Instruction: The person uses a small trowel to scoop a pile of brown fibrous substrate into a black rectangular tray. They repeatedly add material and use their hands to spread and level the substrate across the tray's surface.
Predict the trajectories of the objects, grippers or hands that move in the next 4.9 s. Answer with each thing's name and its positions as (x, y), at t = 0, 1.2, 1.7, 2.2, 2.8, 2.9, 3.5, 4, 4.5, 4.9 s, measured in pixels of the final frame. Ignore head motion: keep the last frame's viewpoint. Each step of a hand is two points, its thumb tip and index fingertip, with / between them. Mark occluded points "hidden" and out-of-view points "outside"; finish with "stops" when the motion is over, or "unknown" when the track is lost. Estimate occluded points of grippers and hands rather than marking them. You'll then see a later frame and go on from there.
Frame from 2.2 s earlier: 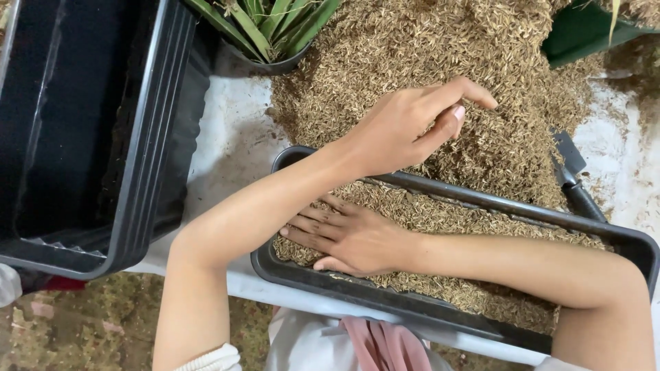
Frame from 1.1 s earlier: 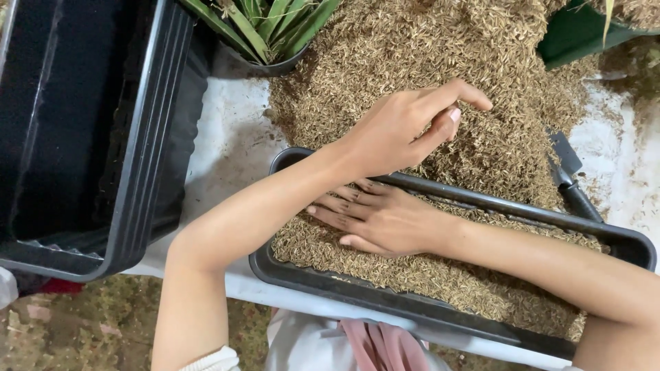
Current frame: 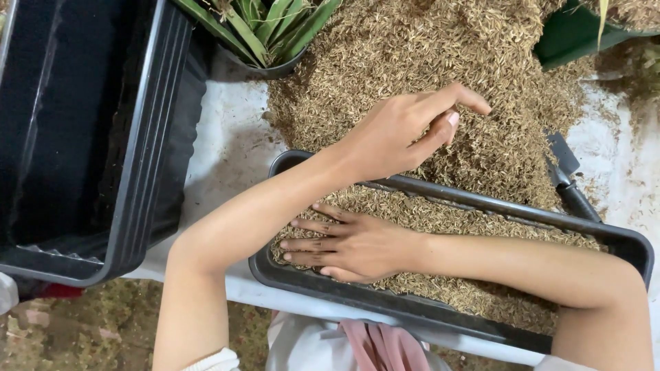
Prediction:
left hand: (457, 124)/(482, 114) (454, 130)/(479, 120) (454, 131)/(480, 122) (457, 134)/(482, 125) (457, 134)/(482, 125) (457, 134)/(482, 125) (457, 138)/(482, 127) (457, 138)/(482, 129) (460, 135)/(484, 126) (466, 143)/(492, 136)
right hand: (324, 275)/(289, 258) (371, 278)/(338, 248) (369, 283)/(335, 254) (374, 270)/(344, 228) (372, 268)/(344, 226) (370, 268)/(343, 226) (369, 280)/(340, 238) (372, 276)/(341, 232) (548, 178)/(535, 167) (567, 201)/(576, 215)

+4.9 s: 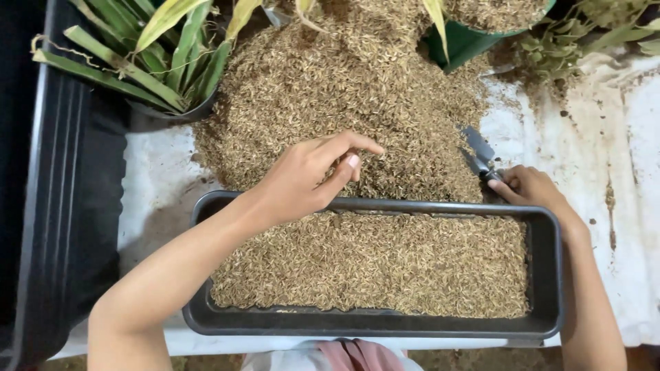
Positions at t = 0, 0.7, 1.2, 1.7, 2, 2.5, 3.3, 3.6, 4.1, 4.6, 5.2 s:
small black garden trowel: (484, 163) (504, 120) (479, 113) (493, 119) (500, 118) (515, 121) (362, 236) (307, 249) (456, 199) (582, 186) (473, 142)
left hand: (357, 161)/(378, 150) (354, 156)/(372, 147) (345, 157)/(372, 142) (351, 156)/(372, 145) (349, 156)/(369, 144) (349, 154)/(368, 142) (331, 132)/(346, 120) (329, 134)/(346, 122) (336, 143)/(354, 131) (342, 147)/(360, 136) (339, 140)/(357, 129)
right hand: (491, 183)/(503, 192) (522, 130)/(526, 121) (481, 121)/(488, 111) (497, 129)/(505, 117) (509, 128)/(516, 116) (531, 137)/(539, 122) (389, 244)/(386, 222) (335, 253)/(331, 230) (506, 210)/(512, 187) (605, 204)/(610, 191) (479, 151)/(483, 136)

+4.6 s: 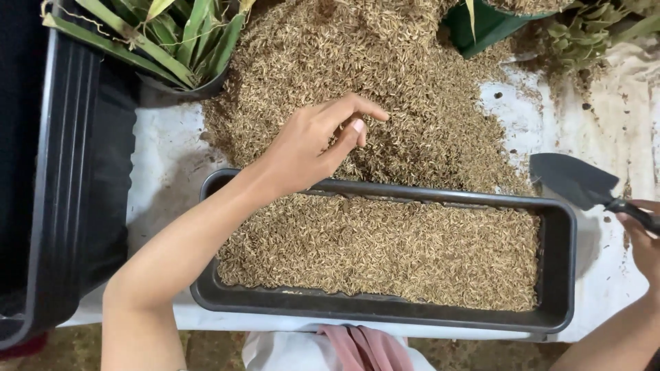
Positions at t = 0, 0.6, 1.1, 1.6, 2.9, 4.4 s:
small black garden trowel: (596, 192) (491, 137) (514, 129) (546, 130) (587, 135) (534, 119)
right hand: (617, 211)/(624, 198) (496, 147)/(502, 131) (531, 142)/(537, 128) (563, 146)/(573, 131) (615, 162)/(625, 152) (545, 132)/(552, 117)

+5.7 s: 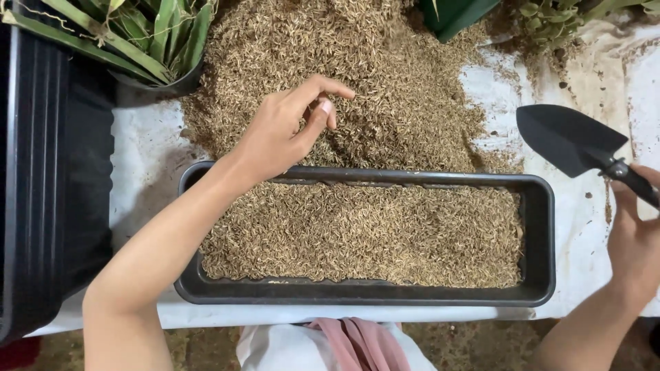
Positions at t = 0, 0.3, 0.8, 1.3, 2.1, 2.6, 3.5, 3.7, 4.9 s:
small black garden trowel: hidden (528, 114) (455, 95) (449, 96) (454, 97) (475, 93) (502, 99) (487, 121) (409, 216)
left hand: (328, 111)/(350, 95) (331, 111)/(351, 94) (324, 108)/(351, 90) (324, 107)/(352, 89) (327, 110)/(354, 96) (331, 111)/(353, 101) (327, 109)/(350, 102) (322, 101)/(345, 93) (313, 94)/(335, 84)

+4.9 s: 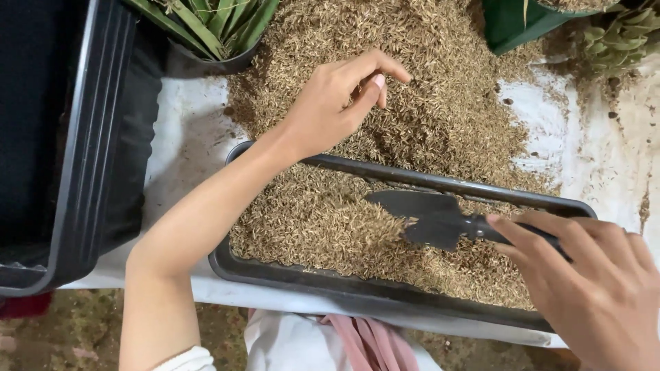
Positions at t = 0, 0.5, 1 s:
small black garden trowel: (454, 223) (620, 183) (622, 282)
left hand: (379, 86)/(404, 79) (386, 94)/(411, 89) (392, 104)/(416, 98)
right hand: (509, 255)/(495, 216) (651, 201)/(653, 191) (648, 300)/(646, 289)

